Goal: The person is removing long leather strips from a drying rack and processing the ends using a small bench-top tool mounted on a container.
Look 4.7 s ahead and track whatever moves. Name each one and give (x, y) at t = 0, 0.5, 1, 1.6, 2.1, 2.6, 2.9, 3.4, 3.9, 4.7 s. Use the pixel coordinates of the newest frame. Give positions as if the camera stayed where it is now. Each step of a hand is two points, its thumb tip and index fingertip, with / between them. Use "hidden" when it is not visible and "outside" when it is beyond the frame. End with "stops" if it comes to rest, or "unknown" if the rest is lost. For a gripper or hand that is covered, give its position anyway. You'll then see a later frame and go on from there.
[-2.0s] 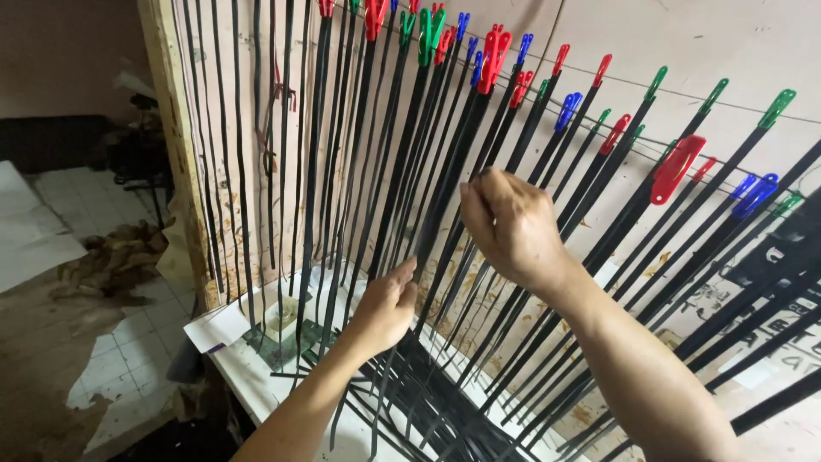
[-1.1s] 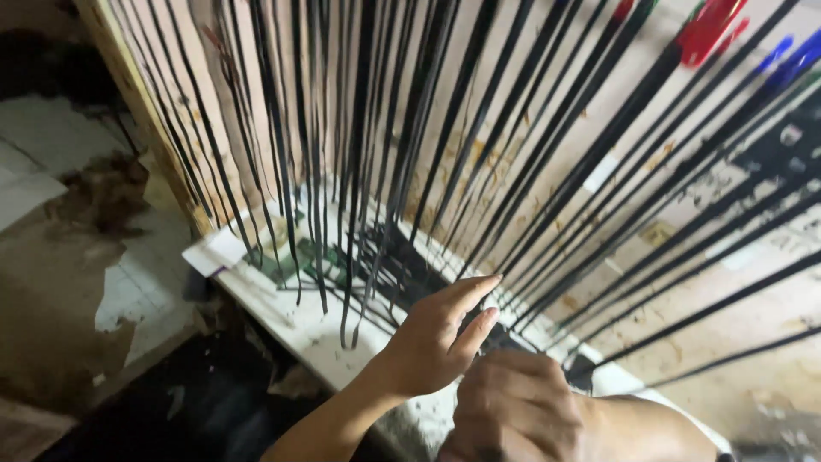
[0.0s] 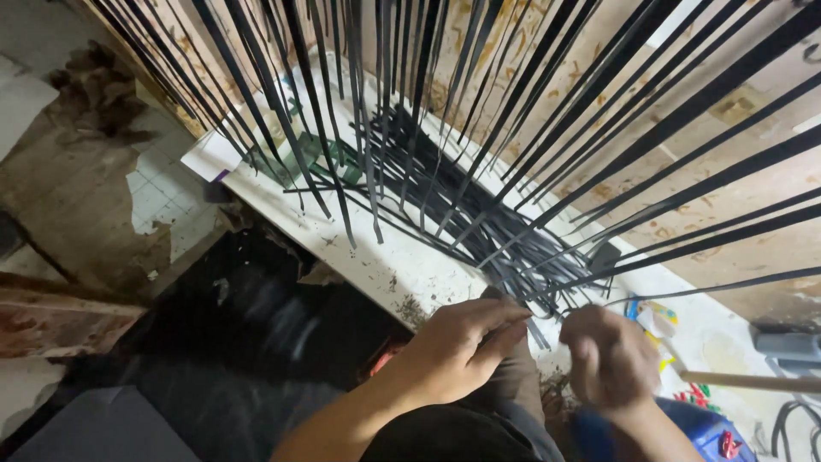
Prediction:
long black leather strip: hidden hidden hidden hidden hidden (472, 261) (459, 290) (512, 364) (501, 366) (523, 396)
left hand: (523, 331)/(530, 314) (500, 293)/(510, 290) (487, 308)/(493, 306) (534, 394)/(536, 387) (529, 401)/(530, 394) (510, 384)/(507, 380) (519, 388)/(518, 381) (531, 402)/(546, 398) (564, 436)/(561, 433) (566, 441)/(563, 438)
right hand: (584, 335)/(583, 337) (505, 336)/(498, 310) (461, 318)/(460, 297) (486, 350)/(485, 351) (497, 313)/(497, 307) (488, 299)/(489, 295) (503, 367)/(505, 365) (569, 423)/(574, 427) (530, 411)/(527, 405) (570, 447)/(566, 446)

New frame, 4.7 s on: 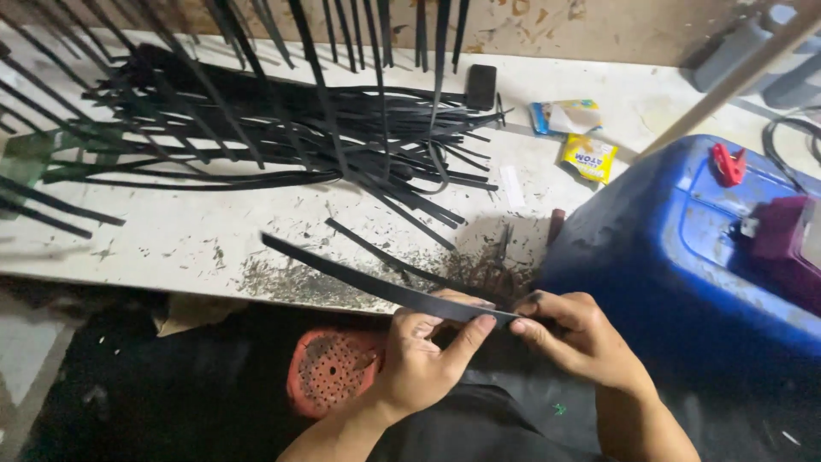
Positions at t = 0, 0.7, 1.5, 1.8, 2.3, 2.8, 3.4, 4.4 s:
long black leather strip: (385, 287) (499, 258) (762, 283) (780, 278) outside outside (794, 136) (764, 155)
left hand: (488, 319)/(486, 316) (581, 302)/(579, 299) (769, 278)/(731, 253) (733, 239)/(718, 240) outside outside outside outside
right hand: (514, 327)/(512, 329) (615, 323)/(612, 318) (802, 316)/(775, 307) outside outside outside outside outside

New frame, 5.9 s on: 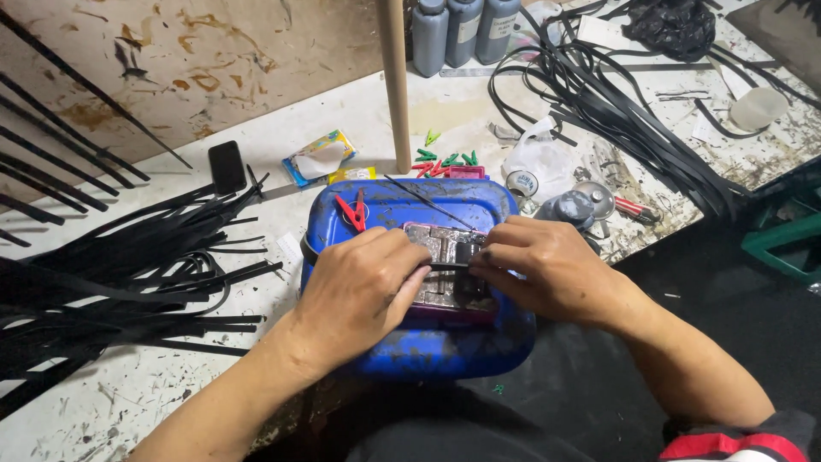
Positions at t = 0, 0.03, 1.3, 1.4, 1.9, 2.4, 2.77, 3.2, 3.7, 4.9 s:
long black leather strip: (312, 253) (312, 253) (329, 240) (329, 244) (330, 245) (330, 241) (329, 240) (328, 240) (326, 244) (327, 249)
left hand: (425, 270)/(424, 266) (427, 270)/(426, 266) (452, 272)/(452, 279) (447, 271)/(448, 277) (450, 273)/(452, 279) (453, 272)/(453, 276) (450, 270)/(454, 274) stops
right hand: (473, 267)/(485, 271) (475, 268)/(487, 271) (503, 269)/(506, 277) (519, 273)/(517, 278) (519, 273)/(512, 280) (513, 272)/(510, 276) (516, 273)/(515, 278) (494, 269)/(495, 277) (489, 268)/(497, 274) (479, 270)/(487, 272)

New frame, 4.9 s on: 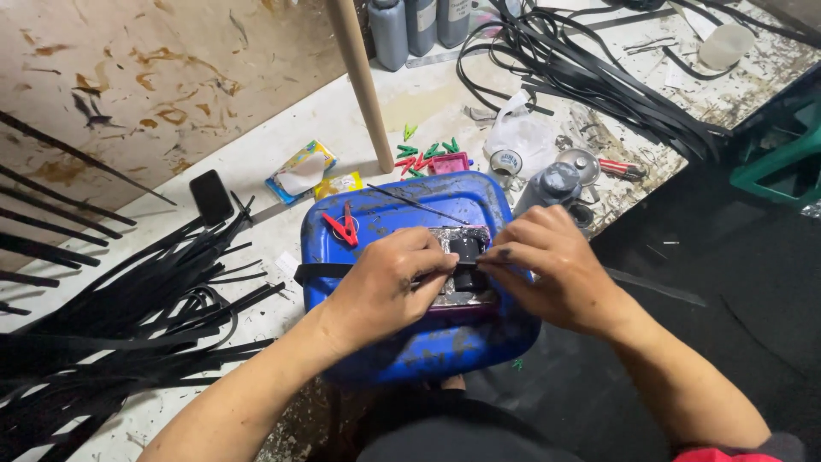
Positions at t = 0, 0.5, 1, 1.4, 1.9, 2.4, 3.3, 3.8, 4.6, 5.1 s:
long black leather strip: (327, 271) (326, 272) (468, 265) (469, 264) (483, 265) (485, 262) (480, 263) (469, 264) (477, 264) (466, 265)
right hand: (479, 264)/(487, 265) (477, 265)/(486, 266) (497, 265)/(511, 268) (492, 265)/(504, 269) (519, 267)/(529, 267) (516, 265)/(523, 265) (505, 264)/(514, 268) (480, 269)/(488, 268) (492, 269)/(503, 265) (472, 267)/(482, 269)

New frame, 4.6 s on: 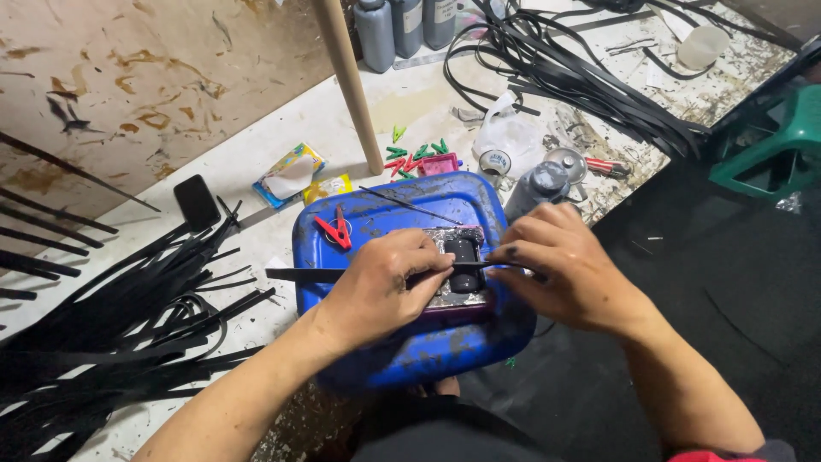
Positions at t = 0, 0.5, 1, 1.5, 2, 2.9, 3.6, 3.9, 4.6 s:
long black leather strip: (472, 264) (461, 265) (469, 267) (480, 268) (478, 266) (465, 268) (470, 265) (483, 266) (505, 269)
left hand: (443, 270)/(450, 273) (443, 271)/(449, 273) (449, 274)/(453, 276) (445, 274)/(449, 276) (446, 271)/(450, 276) (449, 270)/(453, 276) (447, 273)/(451, 274) (446, 273)/(448, 275) (473, 258)/(472, 271)
right hand: (487, 268)/(498, 264) (467, 267)/(477, 269) (480, 268)/(496, 271) (507, 272)/(521, 273) (506, 267)/(514, 268) (471, 271)/(485, 272) (481, 269)/(491, 268) (502, 264)/(512, 266) (517, 265)/(526, 268)

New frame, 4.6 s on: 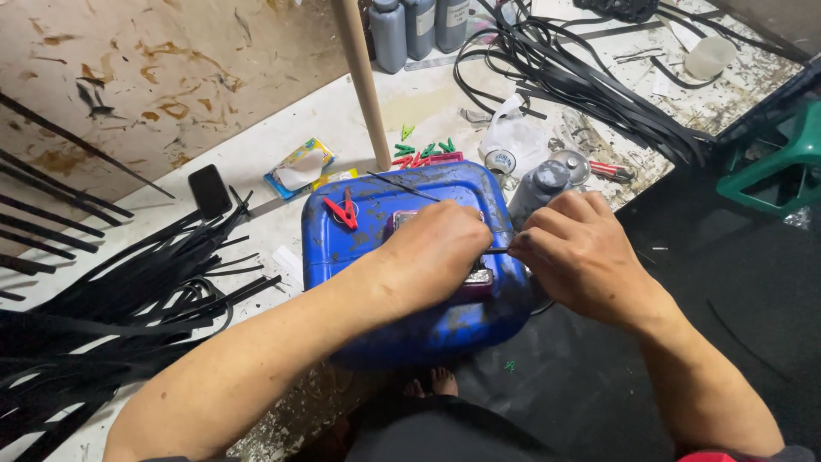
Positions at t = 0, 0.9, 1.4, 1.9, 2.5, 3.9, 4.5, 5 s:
long black leather strip: (503, 252) (510, 244) (501, 247) (495, 247) (567, 288) outside outside outside
left hand: (473, 241)/(471, 254) (482, 245)/(488, 236) (478, 248)/(480, 224) (481, 253)/(486, 225) (500, 277)/(495, 259) outside outside outside
right hand: (514, 247)/(523, 250) (524, 235)/(550, 251) (519, 241)/(534, 255) (513, 245)/(521, 255) (574, 285)/(600, 306) outside outside outside

